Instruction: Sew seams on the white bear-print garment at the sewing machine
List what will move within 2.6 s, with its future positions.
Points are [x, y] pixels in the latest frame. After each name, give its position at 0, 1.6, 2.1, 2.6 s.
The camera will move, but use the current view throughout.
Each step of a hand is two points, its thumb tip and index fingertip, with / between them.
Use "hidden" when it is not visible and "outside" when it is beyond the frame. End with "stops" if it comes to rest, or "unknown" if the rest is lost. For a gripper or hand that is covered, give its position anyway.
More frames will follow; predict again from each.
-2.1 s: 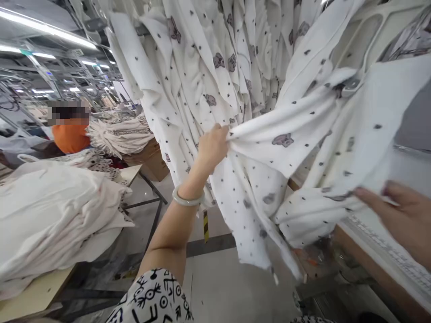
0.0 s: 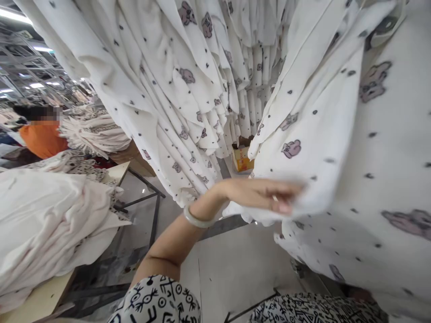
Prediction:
white bear-print garment: [343, 161] [348, 171] [354, 172] [330, 161]
left hand: [290, 200]/[285, 194] [238, 145]/[231, 136] [223, 131]/[223, 130] [235, 135]/[234, 136]

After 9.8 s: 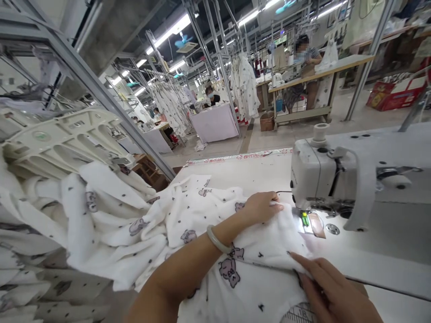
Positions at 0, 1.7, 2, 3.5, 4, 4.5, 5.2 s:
white bear-print garment: [205, 238] [205, 250] [209, 250] [213, 249] stops
left hand: [283, 207]/[277, 206] [311, 243]/[309, 244] [304, 232]/[306, 238] [295, 216]/[293, 219] [323, 287]/[317, 243] [318, 302]/[318, 274] [317, 293]/[321, 288]
right hand: [300, 270]/[288, 254] [307, 247]/[321, 261] [326, 242]/[324, 240] [327, 243]/[320, 248] [332, 235]/[329, 239] [353, 282]/[344, 279] [351, 284]/[374, 298]

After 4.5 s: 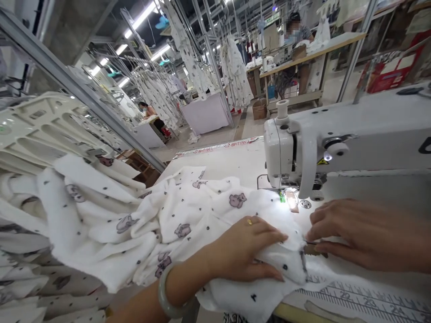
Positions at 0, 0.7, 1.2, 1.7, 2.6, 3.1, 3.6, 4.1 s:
white bear-print garment: [192, 233] [194, 232] [195, 231] [195, 221] stops
left hand: [283, 265]/[286, 243] [284, 258]/[289, 255] [287, 265]/[295, 246] [281, 219]/[286, 208] [281, 227]/[275, 212] [286, 229]/[283, 222] [281, 230]/[281, 228] [284, 234]/[281, 230]
right hand: [313, 246]/[308, 245] [312, 248]/[331, 257] [305, 249]/[300, 247] unknown

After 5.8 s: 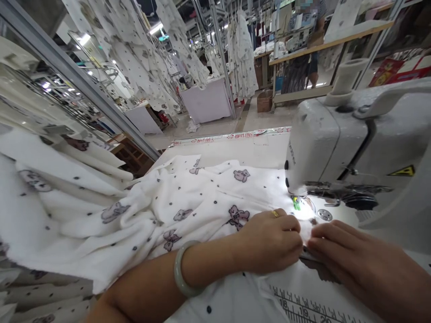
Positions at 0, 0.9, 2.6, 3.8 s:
left hand: [303, 245]/[294, 247] [294, 243]/[298, 241] [286, 216]/[292, 216] [279, 213]/[290, 210]
right hand: [319, 251]/[307, 252] [320, 233]/[322, 241] [327, 239]/[292, 218] [313, 238]/[292, 212]

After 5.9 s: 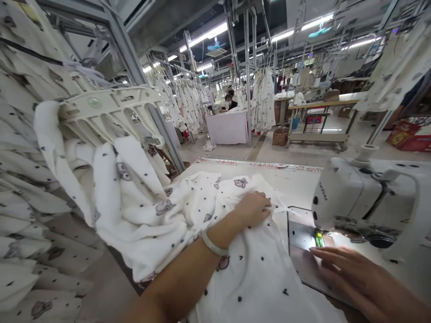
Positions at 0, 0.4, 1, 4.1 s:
white bear-print garment: [209, 229] [202, 223] [215, 241] [221, 221]
left hand: [268, 210]/[270, 209] [255, 201]/[264, 200] [247, 198]/[253, 202] [273, 223]/[261, 230]
right hand: [328, 270]/[310, 253] [269, 218]/[268, 223] [282, 229]/[285, 239] [285, 295]/[288, 248]

